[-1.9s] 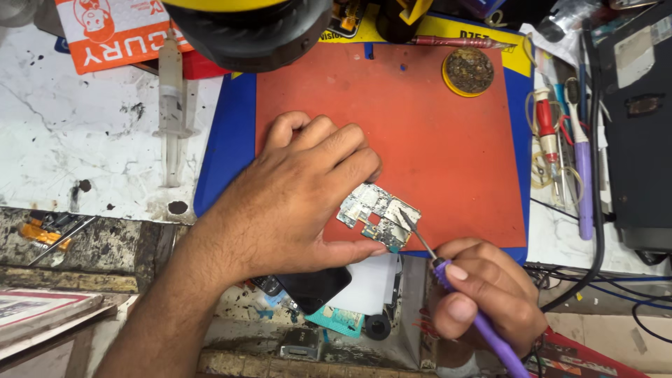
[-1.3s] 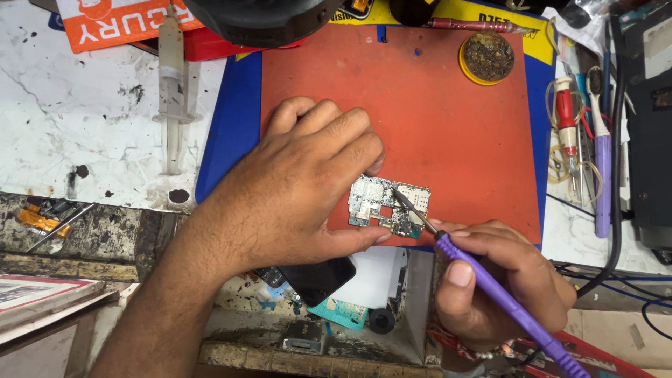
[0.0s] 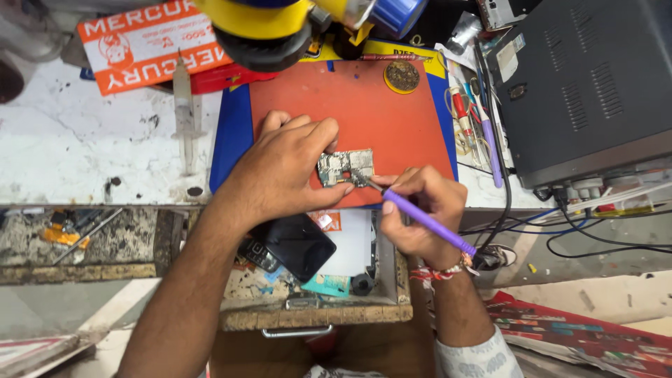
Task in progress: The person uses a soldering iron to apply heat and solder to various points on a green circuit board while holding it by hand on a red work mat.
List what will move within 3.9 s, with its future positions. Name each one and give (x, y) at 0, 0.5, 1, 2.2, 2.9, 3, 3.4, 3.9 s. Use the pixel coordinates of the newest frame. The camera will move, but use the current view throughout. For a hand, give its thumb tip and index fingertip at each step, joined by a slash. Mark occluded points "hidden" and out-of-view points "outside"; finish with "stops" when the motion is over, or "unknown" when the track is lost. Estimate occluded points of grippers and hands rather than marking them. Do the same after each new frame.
purple soldering iron: (414, 213) (411, 208) (411, 210) (402, 211) (400, 214) (400, 214) (396, 215) (392, 216)
right hand: (385, 195)/(402, 196) (383, 191)/(397, 188) (383, 194)/(399, 189) (374, 196)/(395, 194) (373, 198)/(394, 197) (373, 198)/(393, 197) (370, 199)/(391, 199) (366, 198)/(388, 200)

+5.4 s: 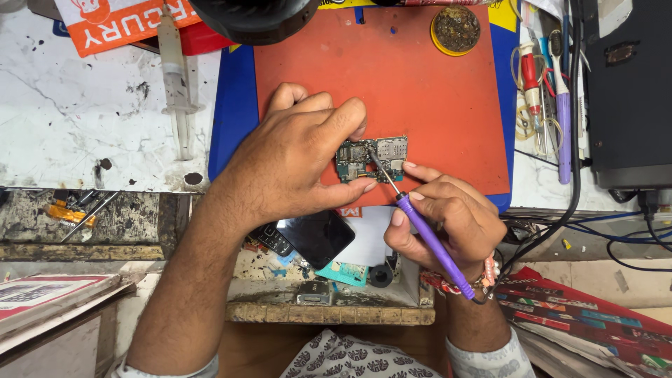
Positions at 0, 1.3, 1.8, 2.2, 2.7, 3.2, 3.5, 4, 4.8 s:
purple soldering iron: (422, 227) (424, 226) (423, 226) (423, 227) (422, 226) (426, 227) (425, 227) (452, 219) (472, 227)
left hand: (370, 191)/(353, 139) (370, 189)/(352, 137) (368, 191)/(351, 136) (370, 191)/(353, 136) (370, 191)/(353, 136) (372, 192)/(355, 136) (372, 192)/(354, 137) (376, 229)/(347, 144) (353, 204)/(393, 92)
right hand: (395, 198)/(422, 204) (395, 199)/(423, 204) (395, 198)/(422, 204) (395, 200)/(421, 203) (395, 199)/(418, 202) (399, 198)/(423, 202) (396, 201)/(422, 205) (431, 197)/(442, 184) (449, 215)/(460, 191)

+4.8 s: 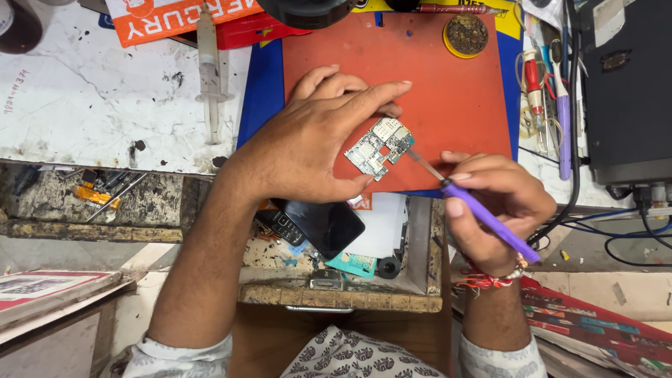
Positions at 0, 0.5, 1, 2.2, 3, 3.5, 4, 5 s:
green circuit board: (379, 148) (379, 148) (379, 149) (379, 149) (388, 148) (392, 160) (373, 161) (369, 135)
purple soldering iron: (475, 207) (448, 199) (445, 198) (446, 199) (443, 199) (442, 204) (442, 196) (426, 216)
left hand: (365, 189)/(406, 83) (365, 189)/(397, 96) (340, 137)/(389, 100) (343, 138)/(388, 105) (353, 142)/(391, 104) (368, 147)/(396, 117) (368, 196)/(380, 115) (378, 184)/(346, 98)
right hand: (454, 196)/(464, 176) (419, 181)/(424, 170) (416, 182)/(423, 170) (418, 183)/(421, 171) (418, 195)/(420, 177) (421, 202)/(421, 184) (417, 181)/(419, 167) (409, 200)/(414, 192)

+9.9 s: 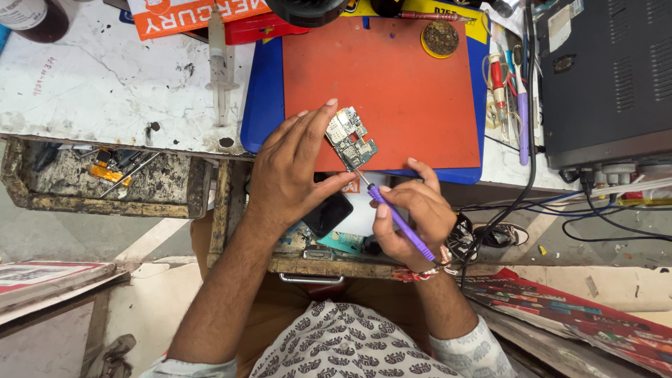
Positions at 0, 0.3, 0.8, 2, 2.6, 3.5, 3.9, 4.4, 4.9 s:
green circuit board: (350, 138) (349, 138) (351, 139) (352, 138) (345, 142) (359, 116) (352, 124) stops
purple soldering iron: (395, 214) (394, 214) (395, 216) (401, 208) (400, 212) (398, 198) (397, 206) stops
left hand: (358, 183)/(330, 106) (359, 183)/(331, 106) (358, 183)/(331, 107) (353, 171)/(335, 108) (348, 170)/(325, 110) (360, 159)/(336, 76) (357, 164)/(332, 81) (353, 173)/(330, 89) (354, 170)/(329, 84)
right hand: (384, 198)/(387, 195) (385, 198)/(388, 193) (385, 199)/(390, 195) (391, 201)/(388, 188) (390, 204)/(389, 192) (385, 187)/(386, 171) (384, 194)/(389, 181) stops

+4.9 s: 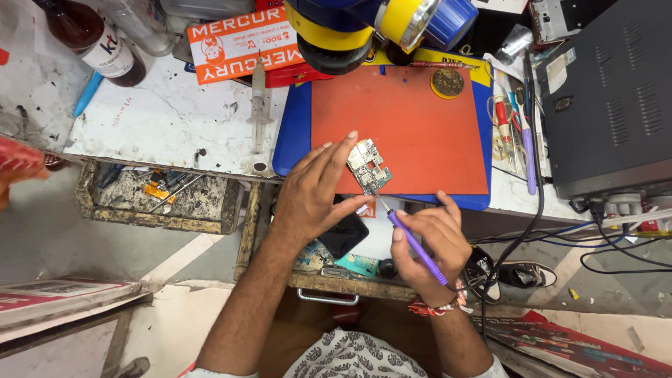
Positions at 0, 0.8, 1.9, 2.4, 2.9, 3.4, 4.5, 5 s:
right hand: (397, 226)/(401, 217) (406, 229)/(411, 222) stops

